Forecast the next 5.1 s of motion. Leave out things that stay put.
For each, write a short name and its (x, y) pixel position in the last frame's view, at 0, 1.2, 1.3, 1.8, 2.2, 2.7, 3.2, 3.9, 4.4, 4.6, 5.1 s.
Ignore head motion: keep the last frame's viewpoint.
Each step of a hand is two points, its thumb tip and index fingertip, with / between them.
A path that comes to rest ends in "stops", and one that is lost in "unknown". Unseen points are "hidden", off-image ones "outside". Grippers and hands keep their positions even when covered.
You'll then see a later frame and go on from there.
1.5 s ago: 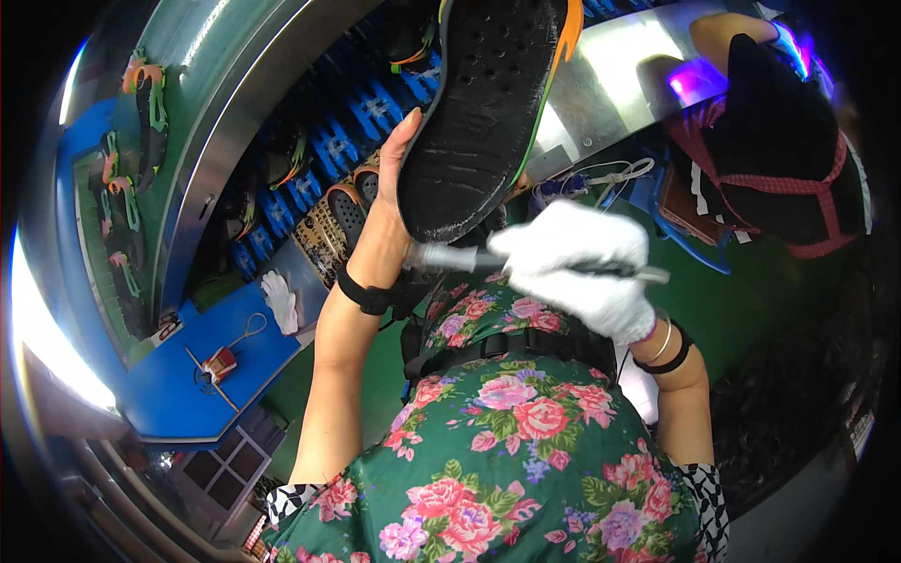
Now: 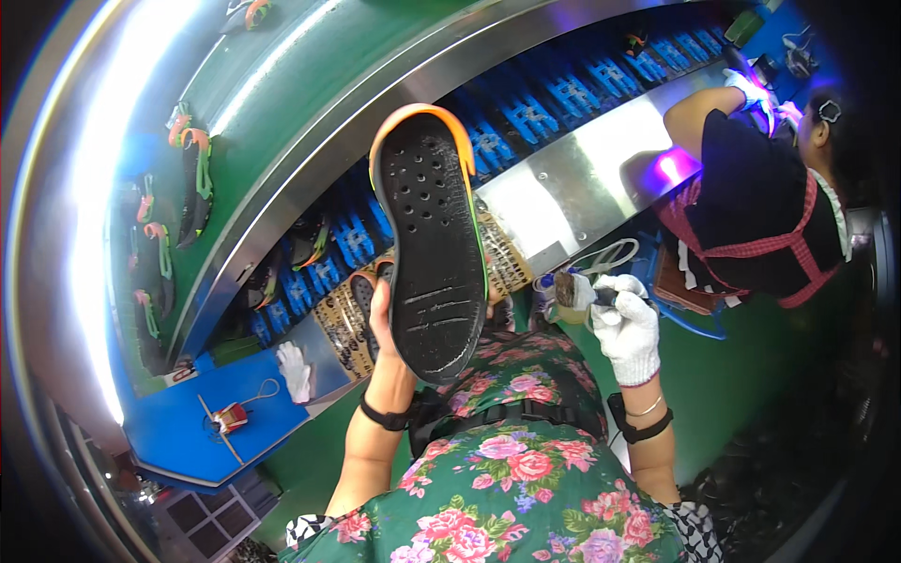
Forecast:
black shoe sole with orange and green trim: (431, 242) (351, 295) (348, 297) (339, 320) (374, 314) (392, 310) (381, 310) (386, 320) stops
glue brush with black handle and tube: (597, 297) (575, 282) (574, 282) (567, 287) (557, 288) (552, 294) (549, 293) (555, 292) (554, 296) (555, 293) (556, 289)
left hand: (371, 279)/(460, 252) (341, 312)/(385, 294) (342, 313)/(380, 299) (348, 348)/(370, 291) (357, 329)/(387, 306) (379, 332)/(395, 319) (382, 315)/(359, 307) (384, 282)/(378, 272) (381, 283)/(379, 276) (381, 280)/(380, 272) (372, 283)/(373, 245)
right hand: (618, 303)/(619, 286) (596, 286)/(592, 273) (596, 285)/(591, 273) (584, 287)/(580, 276) (578, 287)/(574, 275) stops

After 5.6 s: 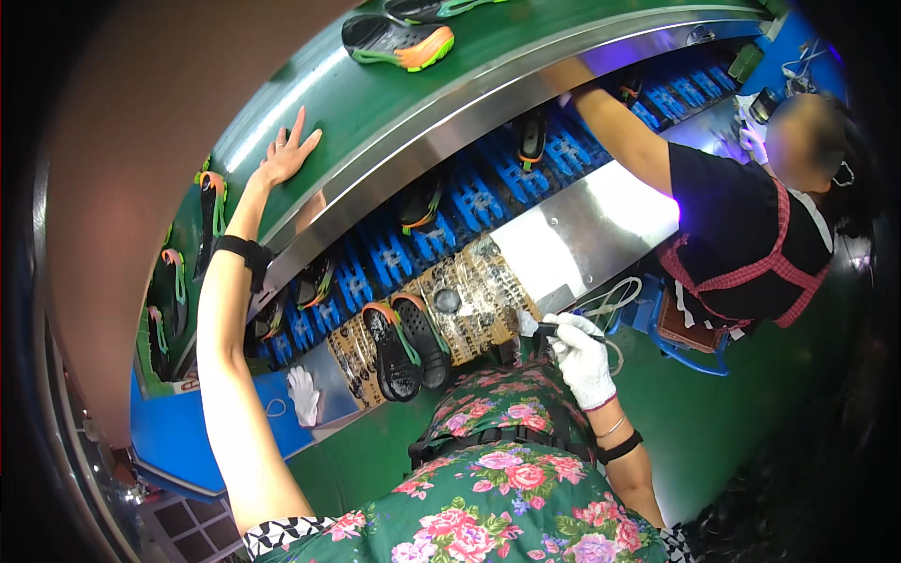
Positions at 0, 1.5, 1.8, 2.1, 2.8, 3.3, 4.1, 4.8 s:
black shoe sole with orange and green trim: (397, 42) (358, 259) (449, 293) (462, 305) (468, 310) (446, 286) (464, 297) (470, 287)
glue brush with black handle and tube: (546, 328) (543, 306) (498, 321) (481, 330) (456, 279) (420, 315) (504, 321) (533, 350)
left hand: (315, 136)/(302, 111) (377, 273)/(381, 233) (452, 328)/(464, 289) (394, 303)/(446, 275) (396, 312)/(462, 282) (403, 304)/(471, 286) (419, 296)/(499, 288) (447, 315)/(522, 297)
right hand: (564, 331)/(562, 319) (566, 309)/(566, 294) (518, 339)/(517, 316) (508, 351)/(503, 336) (468, 335)/(451, 312) (447, 359)/(421, 341) (525, 363)/(511, 347) (551, 388)/(542, 377)

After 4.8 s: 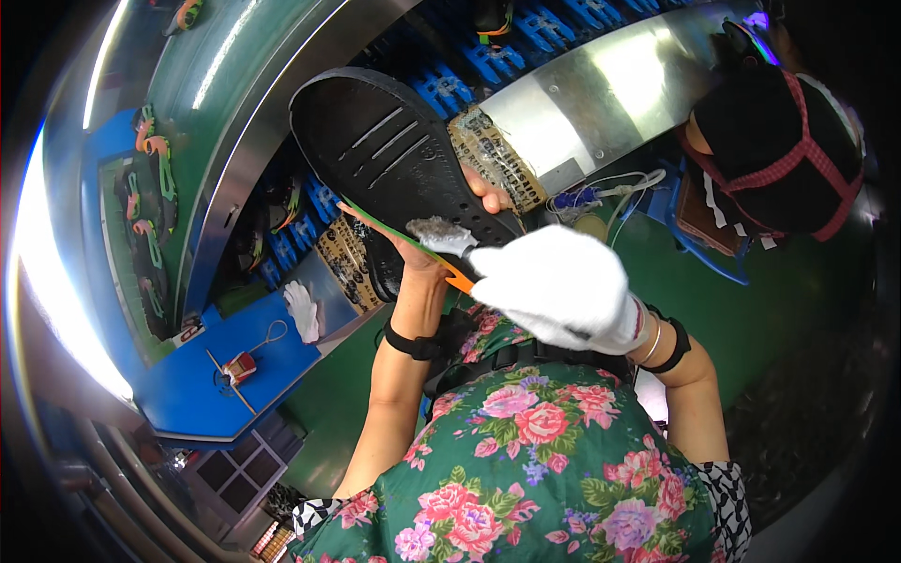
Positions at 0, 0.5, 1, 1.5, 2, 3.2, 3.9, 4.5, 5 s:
black shoe sole with orange and green trim: (405, 176) (397, 185) (373, 176) (359, 166) (360, 152) (377, 127) (378, 125) (364, 145) (364, 146)
glue brush with black handle and tube: (474, 251) (493, 271) (474, 262) (479, 249) (482, 252) (490, 254) (483, 260) (501, 250) (496, 264)
left hand: (358, 217)/(461, 181) (350, 230)/(457, 181) (325, 212)/(427, 166) (327, 201)/(423, 164) (338, 182)/(435, 158) (323, 172)/(457, 133) (346, 169)/(461, 126) (395, 163)/(442, 147) (389, 158)/(442, 145)
right hand: (506, 300)/(484, 289) (525, 297)/(515, 278) (500, 301)/(487, 285) (509, 277)/(502, 255) (514, 281)/(509, 267) (518, 303)/(499, 294) (519, 304)/(498, 294) (531, 303)/(512, 286) (525, 309)/(509, 296)

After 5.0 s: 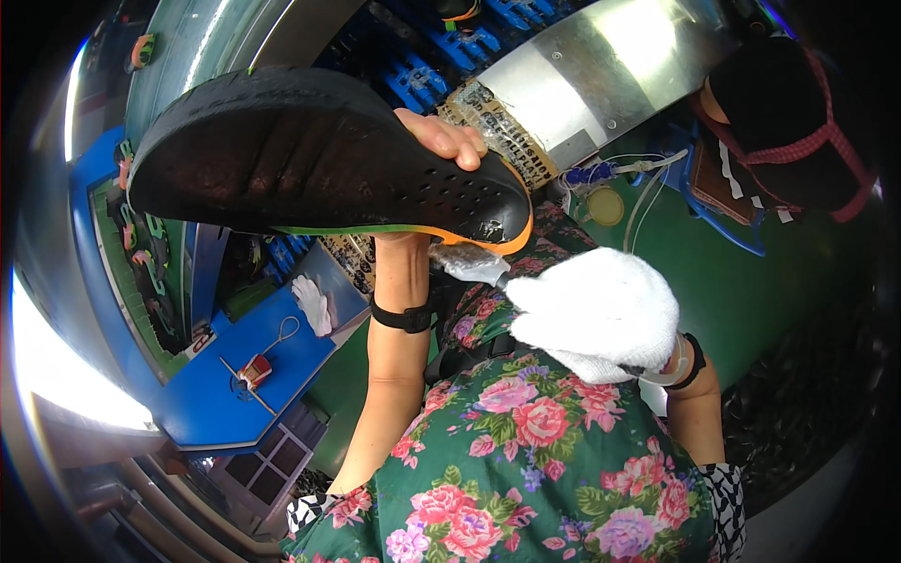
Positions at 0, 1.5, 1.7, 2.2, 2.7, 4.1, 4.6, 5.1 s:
black shoe sole with orange and green trim: (338, 166) (388, 137) (432, 130) (502, 136) (522, 159) (457, 142) (445, 129) (405, 90)
glue brush with black handle and tube: (504, 281) (520, 247) (507, 298) (503, 256) (500, 254) (453, 113) (429, 106) (412, 171)
left hand: (369, 178)/(432, 150) (379, 161)/(477, 155) (296, 159)/(484, 79) (380, 105)/(528, 115) (480, 96)/(522, 120) (395, 156)/(511, 111) (405, 147)/(510, 110) (364, 132)/(463, 67)
right hand: (538, 327)/(520, 322) (551, 288)/(540, 271) (555, 336)/(532, 327) (536, 307)/(515, 296) (543, 289)/(524, 278) (522, 194)/(478, 148) (479, 189)/(439, 152) (480, 204)/(447, 177)

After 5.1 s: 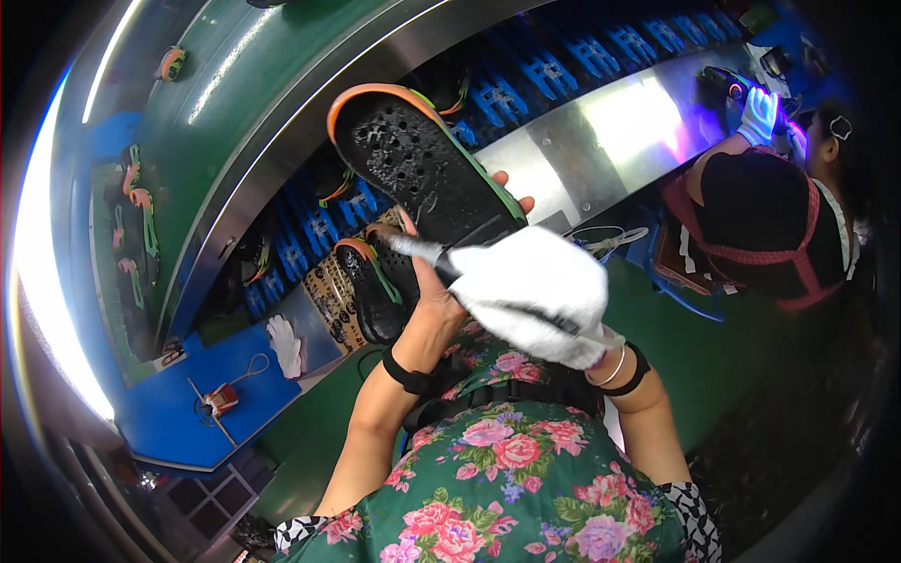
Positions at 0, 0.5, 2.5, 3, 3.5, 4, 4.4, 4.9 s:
black shoe sole with orange and green trim: (429, 180) (412, 187) (515, 229) (510, 232) (471, 233) (436, 213) (370, 236) (351, 275)
glue brush with black handle and tube: (445, 263) (466, 272) (482, 335) (479, 330) (510, 238) (469, 313) (559, 302) (556, 279)
left hand: (390, 210)/(478, 168) (375, 214)/(471, 163) (444, 216)/(496, 222) (436, 224)/(487, 229) (420, 228)/(490, 223) (382, 218)/(460, 201) (344, 244)/(395, 227) (333, 282)/(373, 292)
right hand: (488, 293)/(473, 274) (495, 316)/(477, 308) (518, 374)/(495, 367) (515, 358)/(494, 352) (532, 256)/(528, 243) (492, 334)/(487, 325) (582, 307)/(582, 291) (577, 281)/(575, 266)

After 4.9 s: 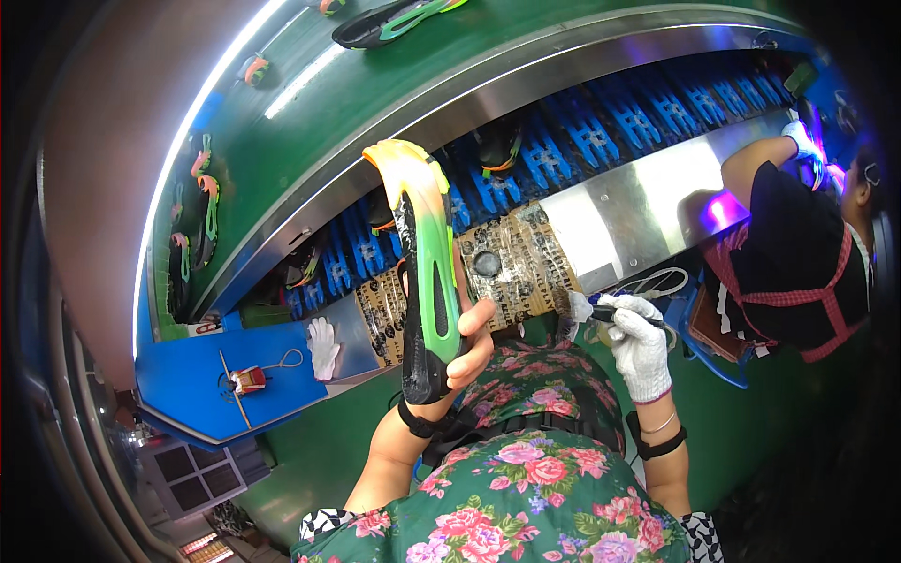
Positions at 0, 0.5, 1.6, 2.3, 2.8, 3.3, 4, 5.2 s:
black shoe sole with orange and green trim: (425, 267) (469, 275) (452, 287) (473, 304) (485, 310) (488, 307) (356, 280) (270, 166)
glue brush with black handle and tube: (601, 312) (604, 303) (605, 294) (613, 275) (572, 246) (580, 277) (629, 266) (551, 298)
left hand: (403, 275)/(446, 282) (424, 326)/(465, 299) (426, 357)/(445, 292) (442, 349)/(469, 272) (452, 339)/(481, 268) (464, 326)/(485, 259) (310, 314)/(385, 273) (291, 74)/(291, 65)
right hand: (620, 316)/(620, 302) (622, 308)/(620, 293) (622, 298)/(618, 283) (625, 317)/(626, 309) (610, 306)/(580, 281) (612, 341)/(593, 318) (649, 285)/(653, 262) (565, 308)/(565, 292)

